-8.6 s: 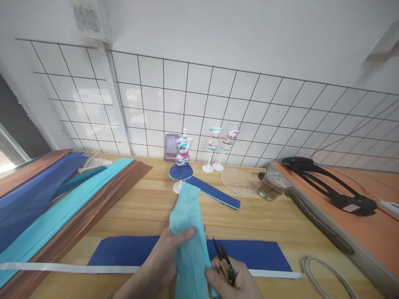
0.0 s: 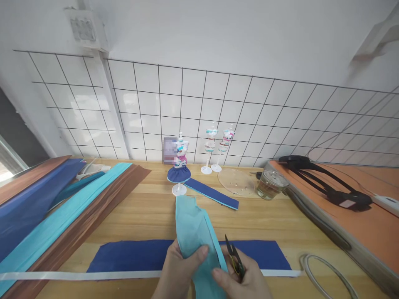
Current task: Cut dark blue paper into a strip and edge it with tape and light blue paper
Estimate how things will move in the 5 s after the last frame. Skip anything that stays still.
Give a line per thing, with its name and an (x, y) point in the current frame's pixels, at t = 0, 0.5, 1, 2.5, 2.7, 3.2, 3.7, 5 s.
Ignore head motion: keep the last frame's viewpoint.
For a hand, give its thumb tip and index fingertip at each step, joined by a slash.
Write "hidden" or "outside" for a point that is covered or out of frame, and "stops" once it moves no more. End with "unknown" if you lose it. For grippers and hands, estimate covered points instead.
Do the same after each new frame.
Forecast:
light blue paper sheet: (199, 243) (187, 240) (197, 248) (192, 243) (192, 245) (189, 243) (194, 245) (195, 245)
black and yellow thread snips: (235, 260) (227, 271) (229, 259) (221, 262) (223, 259) (218, 261) (220, 264) (216, 263)
left hand: (210, 246)/(207, 242) (186, 222)/(191, 221) (194, 226)/(201, 227) (197, 230)/(200, 231) (197, 229)/(200, 229) (192, 225)/(195, 223) (202, 239)/(201, 235) (205, 241)/(201, 241)
right hand: (215, 266)/(215, 262) (209, 280)/(228, 289) (215, 259)/(217, 280) (225, 264)/(211, 261) (224, 271)/(213, 261) (222, 276)/(212, 268) (222, 270)/(211, 269) (218, 254)/(216, 276)

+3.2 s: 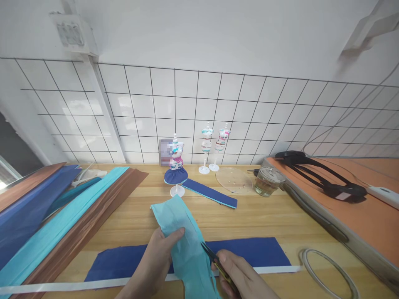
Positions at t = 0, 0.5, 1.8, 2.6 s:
left hand: (189, 227)/(193, 225) (200, 240)/(200, 237) (203, 243)/(200, 242) (202, 244)/(199, 245)
right hand: (221, 278)/(212, 270) (220, 271)/(210, 270) (216, 255)/(215, 278) (215, 253)/(217, 277)

